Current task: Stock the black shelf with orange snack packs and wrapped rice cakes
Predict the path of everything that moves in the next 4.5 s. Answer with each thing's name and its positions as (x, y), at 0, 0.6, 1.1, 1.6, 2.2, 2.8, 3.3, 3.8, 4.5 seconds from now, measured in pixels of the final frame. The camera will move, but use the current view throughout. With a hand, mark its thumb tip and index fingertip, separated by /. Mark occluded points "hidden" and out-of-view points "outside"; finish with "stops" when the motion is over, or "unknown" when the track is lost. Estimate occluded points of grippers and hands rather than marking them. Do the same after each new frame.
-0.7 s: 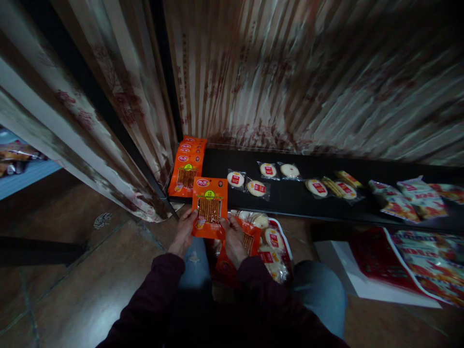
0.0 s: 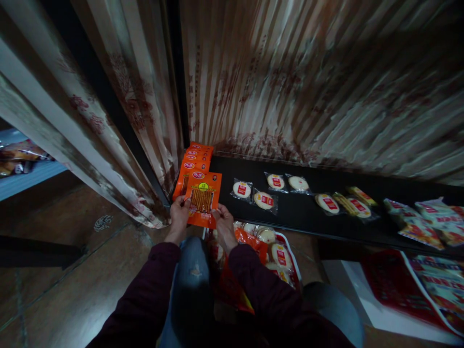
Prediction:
orange snack pack: (202, 198) (195, 187) (193, 186) stops
stack of orange snack packs: (194, 162) (194, 162) (194, 162) (194, 162) (194, 162) (194, 162) (209, 150) (205, 148) (206, 140)
left hand: (190, 198)/(190, 198) (184, 190)/(180, 183) (195, 190)/(188, 180) (196, 191)/(189, 180) (196, 188)/(188, 178) (195, 187)/(188, 177) (197, 189)/(191, 178) (196, 187)/(191, 178) (198, 180)/(192, 171)
right hand: (213, 209)/(212, 205) (205, 195)/(204, 191) (203, 195)/(204, 189) (204, 188)/(206, 179) (204, 188)/(206, 179) (204, 187)/(210, 178) (203, 188)/(206, 177) (202, 183)/(209, 174) (213, 172)/(213, 167)

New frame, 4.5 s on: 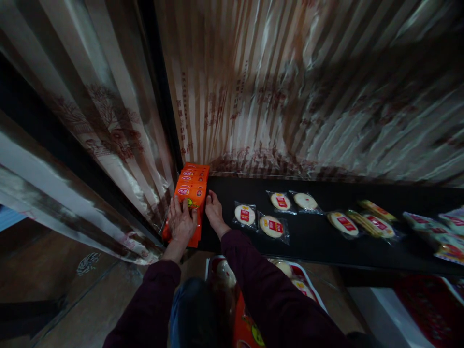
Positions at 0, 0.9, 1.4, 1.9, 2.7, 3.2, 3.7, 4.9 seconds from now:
left hand: (193, 209)/(185, 198) (195, 186)/(187, 179) (192, 187)/(181, 179) (192, 187)/(184, 181) (191, 188)/(184, 182) (192, 188)/(185, 181) (192, 188)/(184, 182) (191, 189)/(188, 184)
right hand: (209, 196)/(208, 191) (206, 176)/(203, 175) (202, 179)/(201, 183) stops

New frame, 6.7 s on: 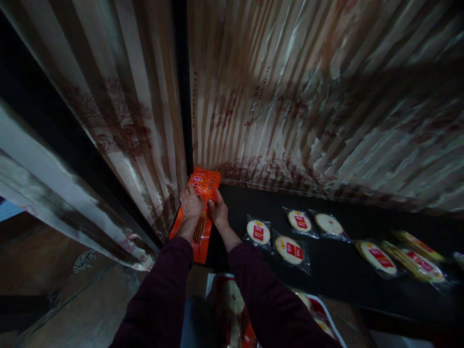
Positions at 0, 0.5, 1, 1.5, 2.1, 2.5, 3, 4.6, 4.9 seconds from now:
left hand: (198, 196)/(190, 184) (200, 192)/(189, 183) (198, 193)/(188, 185) (196, 210)/(185, 199) (198, 219)/(188, 207) (198, 231)/(187, 217) stops
right hand: (211, 200)/(215, 189) (211, 192)/(216, 186) (212, 192)/(216, 187) (220, 204)/(221, 199) (214, 209)/(214, 203) (211, 210)/(210, 205) (210, 210)/(208, 207) (208, 202)/(207, 204) (209, 210)/(214, 202)

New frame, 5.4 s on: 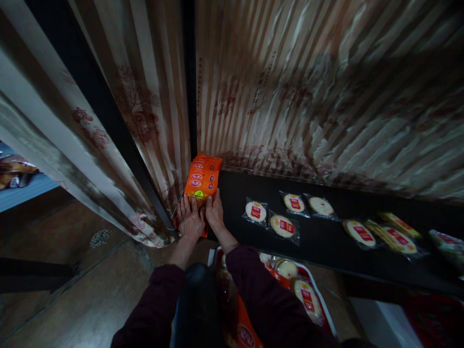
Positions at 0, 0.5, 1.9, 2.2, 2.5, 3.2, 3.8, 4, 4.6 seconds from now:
left hand: (201, 208)/(193, 197) (202, 207)/(194, 196) (206, 195)/(200, 184) (207, 189)/(200, 179) (207, 188)/(198, 178) (207, 188)/(199, 178) (201, 189)/(194, 179) (204, 200)/(198, 188) (199, 221)/(191, 208)
right hand: (211, 197)/(216, 189) (211, 198)/(215, 192) (216, 183)/(217, 178) (219, 175)/(220, 173) (222, 172)/(222, 171) (222, 168)/(220, 167) (224, 184)/(225, 182) (220, 186)/(220, 183) (219, 204)/(218, 199)

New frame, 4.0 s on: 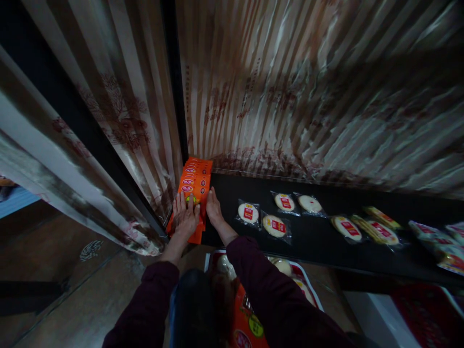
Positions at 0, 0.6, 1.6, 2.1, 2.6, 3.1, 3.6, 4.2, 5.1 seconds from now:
left hand: (196, 204)/(190, 192) (192, 225)/(183, 212) (191, 215)/(182, 203) (192, 211)/(183, 200) (194, 201)/(186, 190) (201, 204)/(196, 192) (193, 196)/(183, 186) (192, 197)/(187, 184) (197, 222)/(194, 206)
right hand: (212, 189)/(212, 186) (211, 207)/(211, 202) (210, 197)/(208, 193) (205, 194)/(208, 188) (208, 195)/(211, 189) (208, 195)/(208, 190) (208, 193)/(208, 188) (209, 197)/(214, 186) (198, 215)/(198, 202)

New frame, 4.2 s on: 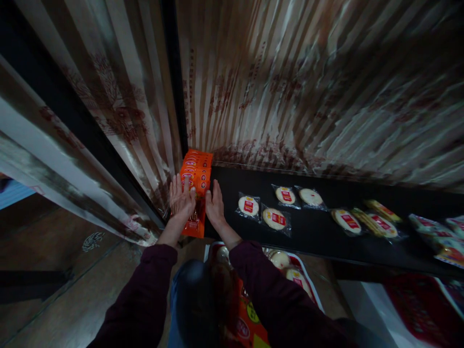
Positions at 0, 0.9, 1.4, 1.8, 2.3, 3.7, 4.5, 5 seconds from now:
left hand: (192, 191)/(186, 178) (197, 215)/(194, 200) (195, 216)/(192, 201) (200, 214)/(195, 199) (202, 211)/(198, 197) (202, 214)/(195, 199) (249, 298)/(246, 271) (247, 322)/(243, 293)
right hand: (209, 190)/(214, 180) (198, 209)/(198, 195) (195, 209)/(194, 197) (199, 186)/(201, 176) (197, 175)/(199, 168) (198, 180)/(199, 172) (255, 285)/(246, 266) (269, 317)/(263, 296)

